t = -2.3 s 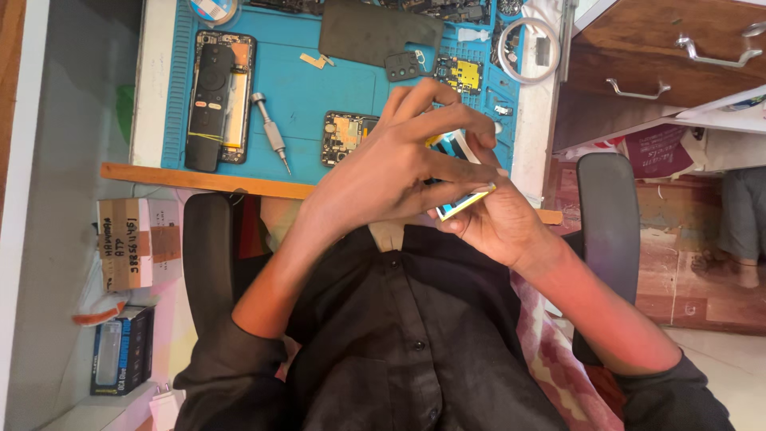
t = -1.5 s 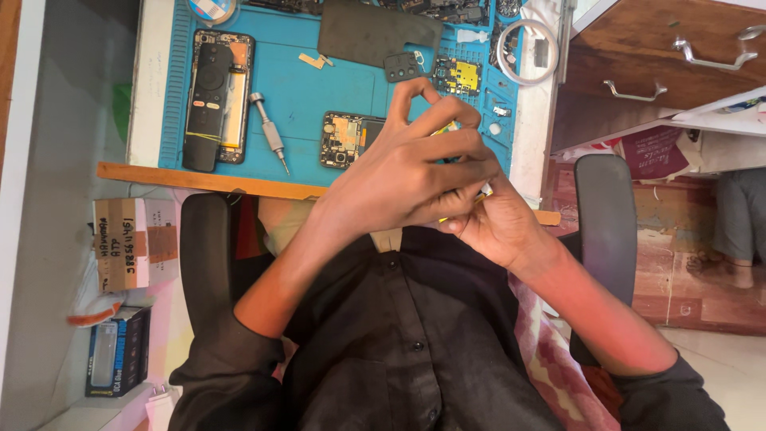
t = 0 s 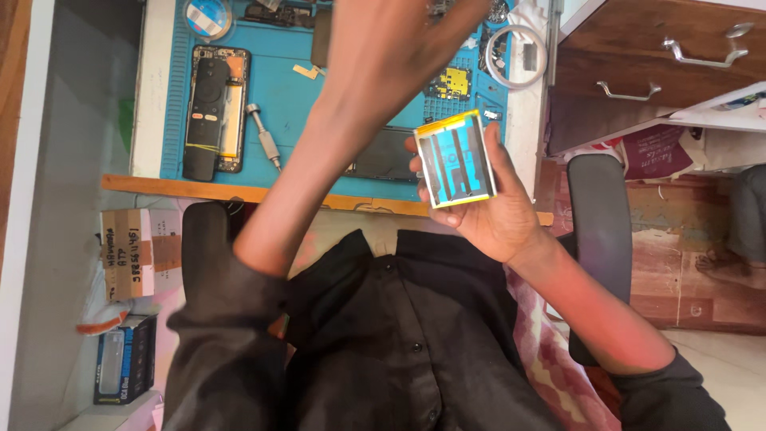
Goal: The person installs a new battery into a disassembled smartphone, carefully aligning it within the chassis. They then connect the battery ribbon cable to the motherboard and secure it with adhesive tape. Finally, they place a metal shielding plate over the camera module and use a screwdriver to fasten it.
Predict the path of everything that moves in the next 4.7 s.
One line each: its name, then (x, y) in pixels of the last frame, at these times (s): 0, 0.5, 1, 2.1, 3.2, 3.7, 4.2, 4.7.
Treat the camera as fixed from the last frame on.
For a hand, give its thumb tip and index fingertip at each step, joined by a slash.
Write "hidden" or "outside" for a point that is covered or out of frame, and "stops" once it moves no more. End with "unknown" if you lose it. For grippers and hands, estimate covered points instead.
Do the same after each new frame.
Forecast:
white battery with yellow edges and blue backing: (456, 159) (428, 194) (476, 159) (443, 114) (421, 126) (423, 125) (422, 126) (412, 128)
open black smartphone chassis: (381, 154) (381, 154) (381, 154) (375, 142) (387, 121) (390, 124) stops
right hand: (501, 125)/(423, 136) (452, 160)/(406, 184) (507, 133)/(449, 142) (470, 90)/(425, 98) (424, 134)/(422, 103) (438, 118)/(435, 145) (434, 127)/(435, 113) (408, 145)/(417, 106)

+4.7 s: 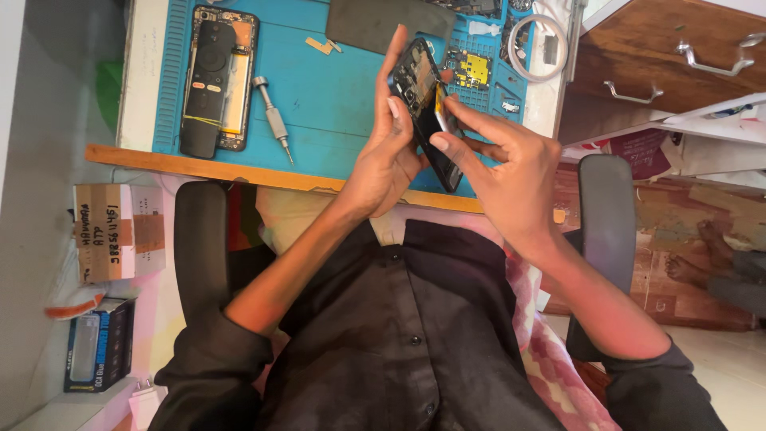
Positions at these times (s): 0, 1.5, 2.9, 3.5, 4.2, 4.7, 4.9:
white battery with yellow edges and blue backing: (444, 121) (438, 136) (445, 158) (433, 150) (412, 123) (424, 130) (428, 133)
open black smartphone chassis: (427, 115) (426, 118) (440, 135) (428, 129) (409, 103) (414, 116) (412, 118)
left hand: (390, 98)/(397, 42) (429, 121)/(388, 43) (438, 126)/(413, 45) (409, 102)/(392, 46) (433, 152)/(397, 62) (434, 172)/(433, 98) (435, 165)/(432, 100)
right hand: (438, 138)/(451, 97) (439, 138)/(443, 111) (461, 124)/(459, 105) (458, 130)/(467, 87) (452, 146)/(447, 102) (450, 157)/(439, 114) (453, 153)/(442, 113)

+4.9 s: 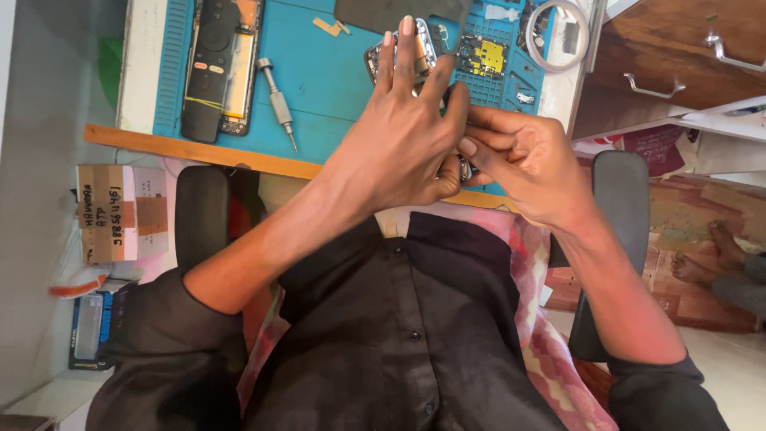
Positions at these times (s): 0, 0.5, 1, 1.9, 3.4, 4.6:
white battery with yellow edges and blue backing: (439, 122) (449, 130) (437, 119) (414, 99) (433, 116) (428, 114)
left hand: (444, 156)/(445, 86) (448, 144)/(456, 78) (444, 146)/(448, 82) (433, 130)/(398, 37) (407, 153)/(385, 72) (417, 154)/(396, 85)
right hand: (464, 145)/(454, 101) (471, 129)/(460, 94) (467, 129)/(460, 96) (470, 126)/(462, 97) (458, 118)/(453, 107) (450, 112)/(455, 96)

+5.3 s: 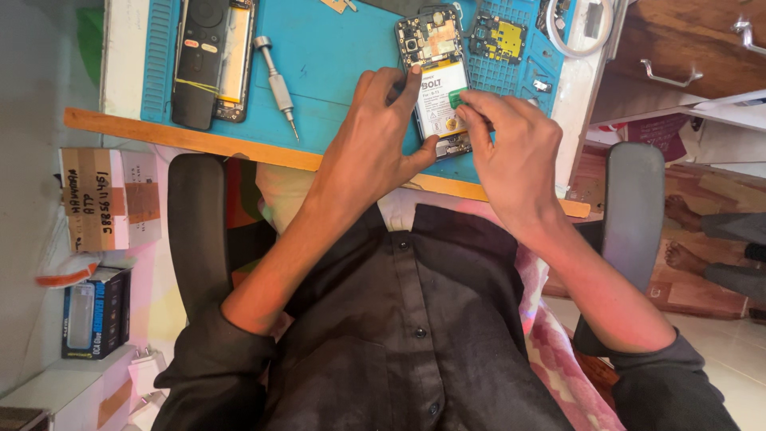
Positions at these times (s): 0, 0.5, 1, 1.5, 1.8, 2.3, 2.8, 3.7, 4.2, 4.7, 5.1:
left hand: (430, 140)/(412, 69) (436, 142)/(431, 69) (436, 142)/(437, 78) (437, 137)/(440, 75) (436, 136)/(439, 75) (435, 122)/(439, 72) (479, 60)/(481, 29) (465, 51)/(471, 41) (467, 58)/(472, 31) (414, 85)/(422, 28) (415, 87)/(419, 36)
right hand: (464, 110)/(466, 94) (466, 105)/(476, 84) (473, 59)/(480, 44) (480, 57)/(485, 52) (481, 55)/(485, 56) (489, 55)/(487, 55) (479, 63)/(483, 59) (475, 67)/(480, 61) (468, 68)/(476, 65) (460, 67)/(467, 61) (453, 77)/(453, 63)

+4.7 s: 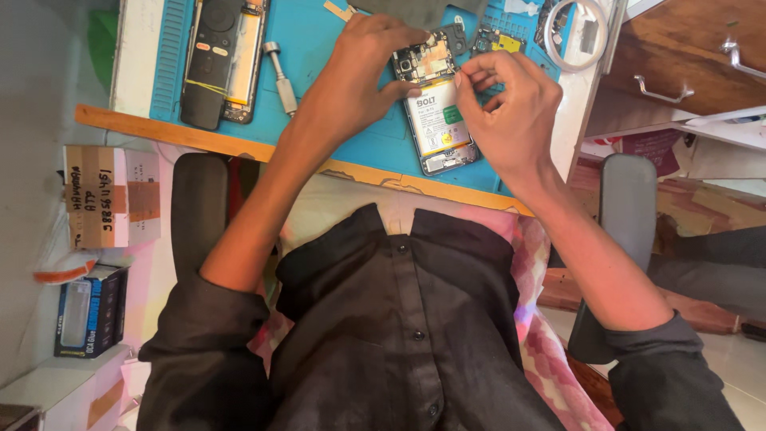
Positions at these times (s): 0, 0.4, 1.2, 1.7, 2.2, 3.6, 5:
left hand: (415, 92)/(424, 38) (416, 94)/(421, 45) (416, 93)/(419, 48) (416, 92)/(420, 50) (416, 94)/(419, 52) (413, 96)/(419, 55) (407, 93)/(436, 78)
right hand: (460, 75)/(467, 70) (453, 84)/(454, 71) (457, 81)/(457, 66) (486, 79)/(452, 72) (493, 75)/(455, 76) (482, 65)/(462, 70) (483, 85)/(468, 80)

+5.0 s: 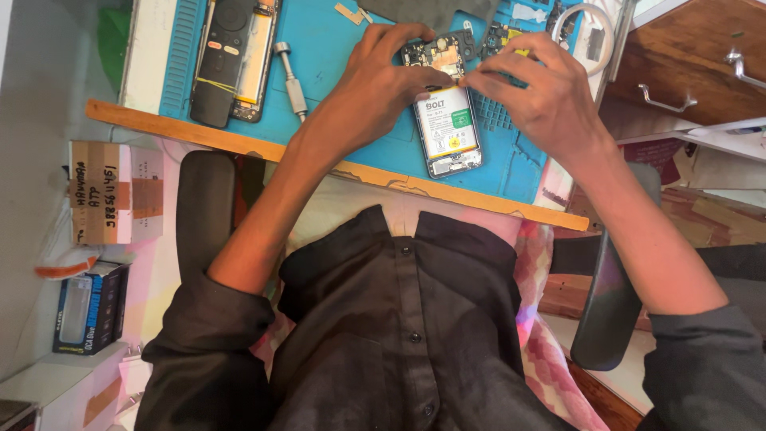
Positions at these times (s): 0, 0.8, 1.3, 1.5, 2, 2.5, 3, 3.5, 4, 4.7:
white battery with yellow edges and blue backing: (445, 122) (445, 122) (445, 122) (445, 122) (445, 122) (445, 122) (445, 122) (445, 122) (445, 122) (462, 130)
open black smartphone chassis: (440, 107) (439, 105) (441, 105) (438, 106) (440, 107) (442, 104) (442, 107) (444, 109) (442, 108) (463, 108)
left hand: (416, 94)/(445, 80) (403, 93)/(450, 70) (412, 96)/(442, 52) (413, 98)/(435, 49) (418, 100)/(439, 63) (406, 91)/(449, 78) (417, 96)/(448, 78) (426, 102)/(440, 76) (428, 101)/(442, 61) (454, 114)/(442, 30)
right hand: (492, 87)/(477, 83) (498, 75)/(472, 81) (483, 95)/(469, 86) (481, 91)/(465, 84) (484, 89)/(466, 76) (467, 98)/(468, 88) (469, 102)/(469, 84) (495, 78)/(473, 79) (494, 85)/(464, 74) (507, 84)/(490, 83)

